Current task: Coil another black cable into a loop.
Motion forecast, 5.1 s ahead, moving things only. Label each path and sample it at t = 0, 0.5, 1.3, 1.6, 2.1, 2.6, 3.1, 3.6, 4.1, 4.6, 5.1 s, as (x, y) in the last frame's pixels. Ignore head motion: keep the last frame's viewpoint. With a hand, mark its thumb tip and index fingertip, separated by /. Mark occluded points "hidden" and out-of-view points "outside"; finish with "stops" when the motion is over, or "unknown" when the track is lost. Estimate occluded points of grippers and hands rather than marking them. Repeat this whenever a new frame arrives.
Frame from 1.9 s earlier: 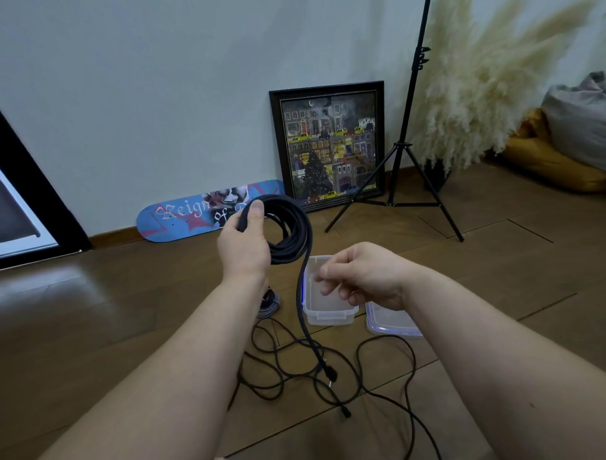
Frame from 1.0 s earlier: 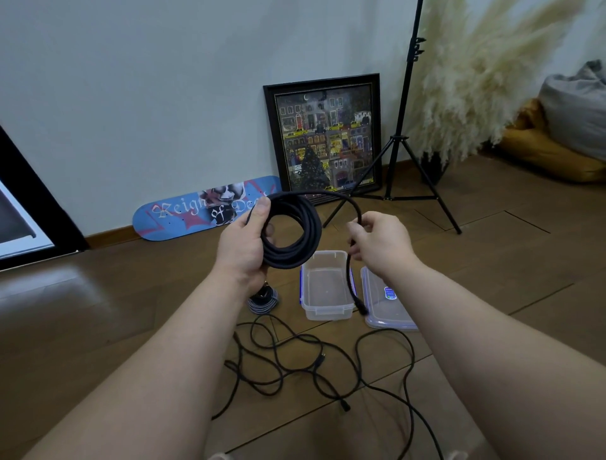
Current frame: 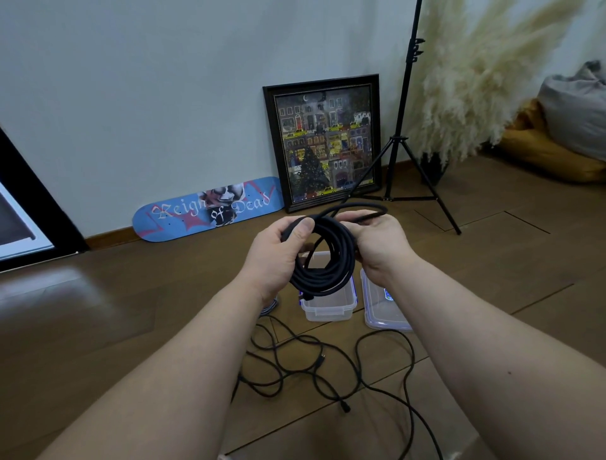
thick black coiled cable: (324, 254) (309, 247) (306, 227) (299, 232) (290, 229) (291, 229) (324, 268) (313, 238) (309, 249) (314, 254) (320, 268)
left hand: (308, 220)/(316, 218) (290, 212)/(297, 214) (296, 202)/(289, 204) (287, 207)/(283, 212) (283, 205)/(274, 204) (270, 203)/(268, 206) (310, 215)/(315, 236) (301, 210)/(304, 227) (300, 221)/(302, 224) (311, 230)/(311, 229) (318, 242)/(316, 241)
right hand: (336, 227)/(336, 221) (346, 215)/(347, 205) (298, 230)/(313, 228) (303, 227)/(311, 237) (304, 224)/(302, 235) (332, 219)/(334, 229) (308, 251)/(305, 211) (321, 214)/(318, 204) (327, 213)/(317, 214) (329, 213)/(323, 224) (321, 227)/(318, 228)

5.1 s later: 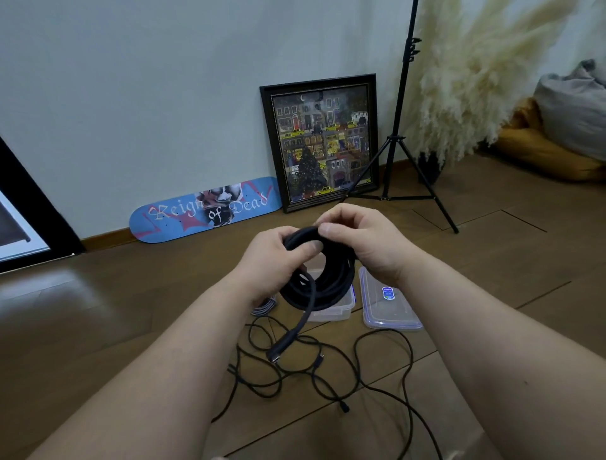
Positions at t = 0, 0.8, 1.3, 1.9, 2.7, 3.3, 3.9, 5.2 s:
thick black coiled cable: (319, 268) (329, 265) (327, 257) (271, 233) (281, 233) (281, 220) (317, 229) (305, 235)
left hand: (317, 243)/(315, 241) (328, 243)/(321, 225) (318, 227)/(325, 209) (248, 205)/(247, 194) (266, 204)/(264, 194) (257, 191)/(248, 186) (309, 231)/(303, 220) (311, 227)/(285, 211)
right hand: (319, 228)/(317, 228) (325, 222)/(324, 224) (325, 213)/(331, 217) (329, 184)/(325, 195) (286, 241)/(291, 235) (323, 206)/(316, 218) (349, 198)/(343, 206) (340, 190)/(339, 204)

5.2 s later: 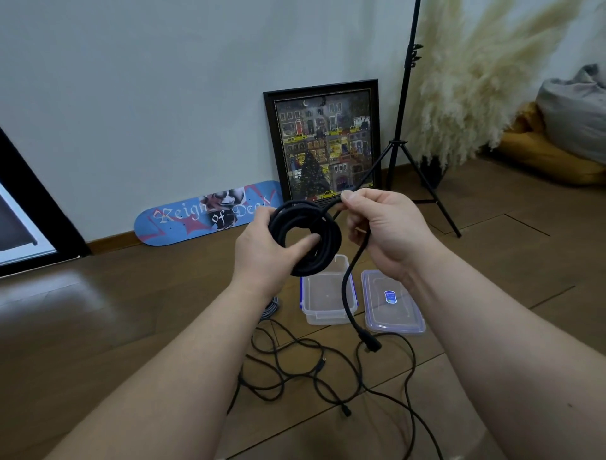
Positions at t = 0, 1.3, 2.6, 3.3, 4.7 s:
thick black coiled cable: (307, 238) (324, 244) (305, 247) (324, 257) (300, 231)
left hand: (312, 230)/(287, 215) (328, 215)/(313, 214) (290, 198)/(290, 233) (311, 210)/(316, 235) (294, 205)/(291, 213)
right hand: (341, 194)/(340, 208) (335, 189)/(339, 232) (331, 229)/(325, 212) (354, 193)/(352, 196) (300, 233)/(302, 226)

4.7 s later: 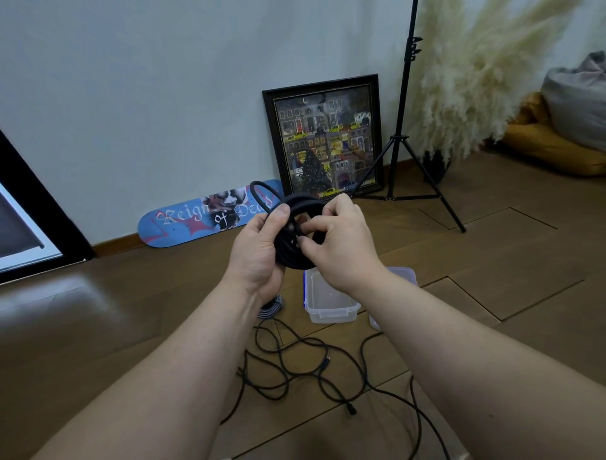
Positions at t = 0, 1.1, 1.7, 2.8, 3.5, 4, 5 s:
thick black coiled cable: (298, 230) (283, 237) (302, 245) (294, 250) (312, 227) (323, 222) (314, 228)
left hand: (290, 204)/(289, 212) (261, 211)/(266, 218) (288, 219)/(292, 218) (294, 216)/(281, 224) (318, 246)/(307, 215) (319, 257)/(330, 222) (307, 220)/(298, 185)
right hand: (298, 232)/(300, 225) (309, 233)/(317, 229) (334, 211)/(333, 225) (313, 209)/(326, 230) (335, 194)/(330, 208) (344, 207)/(329, 204) (322, 213)/(326, 197)

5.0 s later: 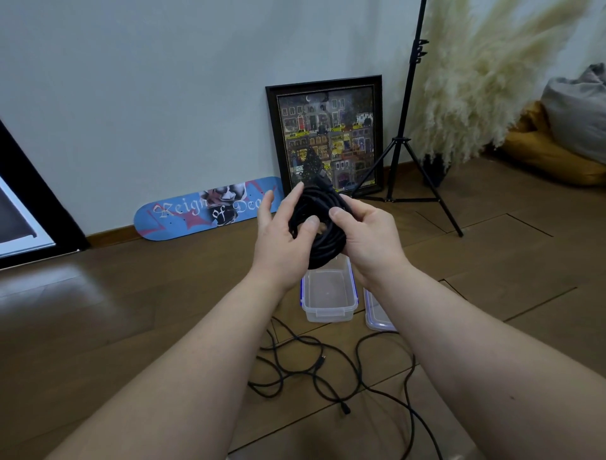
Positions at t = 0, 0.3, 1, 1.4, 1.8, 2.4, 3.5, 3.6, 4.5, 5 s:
thick black coiled cable: (318, 226) (313, 231) (316, 236) (310, 224) (314, 229) (308, 231) (310, 238) (310, 238) (308, 237) (301, 235)
left hand: (312, 217)/(303, 182) (312, 231)/(307, 193) (320, 218)/(311, 201) (327, 229)/(310, 226) (300, 211)/(315, 220) (281, 204)/(301, 212) (297, 215)/(313, 203) (304, 217)/(311, 198) (282, 203)/(291, 210) (281, 203)/(282, 211)
right hand: (327, 211)/(330, 195) (333, 211)/(328, 188) (332, 208)/(318, 196) (326, 206)/(315, 198) (326, 206)/(315, 195) (316, 214)/(316, 196) (312, 226)/(315, 203) (310, 223)/(313, 203) (317, 215)/(322, 206) (321, 219)/(320, 201)

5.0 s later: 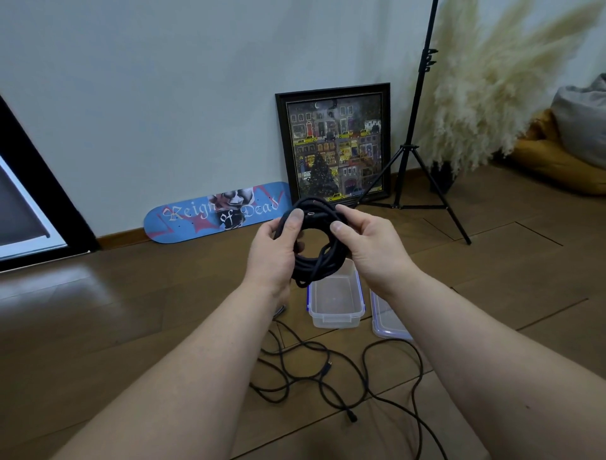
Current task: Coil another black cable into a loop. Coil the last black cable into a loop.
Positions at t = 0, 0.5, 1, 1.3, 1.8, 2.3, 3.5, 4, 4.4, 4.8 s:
thick black coiled cable: (313, 241) (314, 231) (321, 238) (317, 237) (311, 237) (271, 245) (273, 328) (281, 329) stops
long thin black cable: (317, 377) (317, 377) (317, 377) (317, 377) (317, 377) (317, 377) (317, 377) (317, 377) (317, 377) (296, 379)
left hand: (295, 209)/(294, 218) (300, 210)/(299, 205) (296, 234)/(291, 228) (295, 238)/(302, 228) (292, 243)/(297, 235) (254, 249)/(250, 243) (267, 331)/(263, 334) (276, 331)/(271, 339) (277, 347)/(274, 352) (321, 380)/(322, 370)
right hand: (333, 226)/(332, 208) (333, 240)/(330, 217) (345, 229)/(343, 215) (342, 246)/(339, 217) (326, 249)/(325, 241) (283, 249)/(282, 244) (293, 338)/(288, 338) (293, 331)/(298, 330) (307, 343)/(310, 340) (346, 393)/(349, 384)

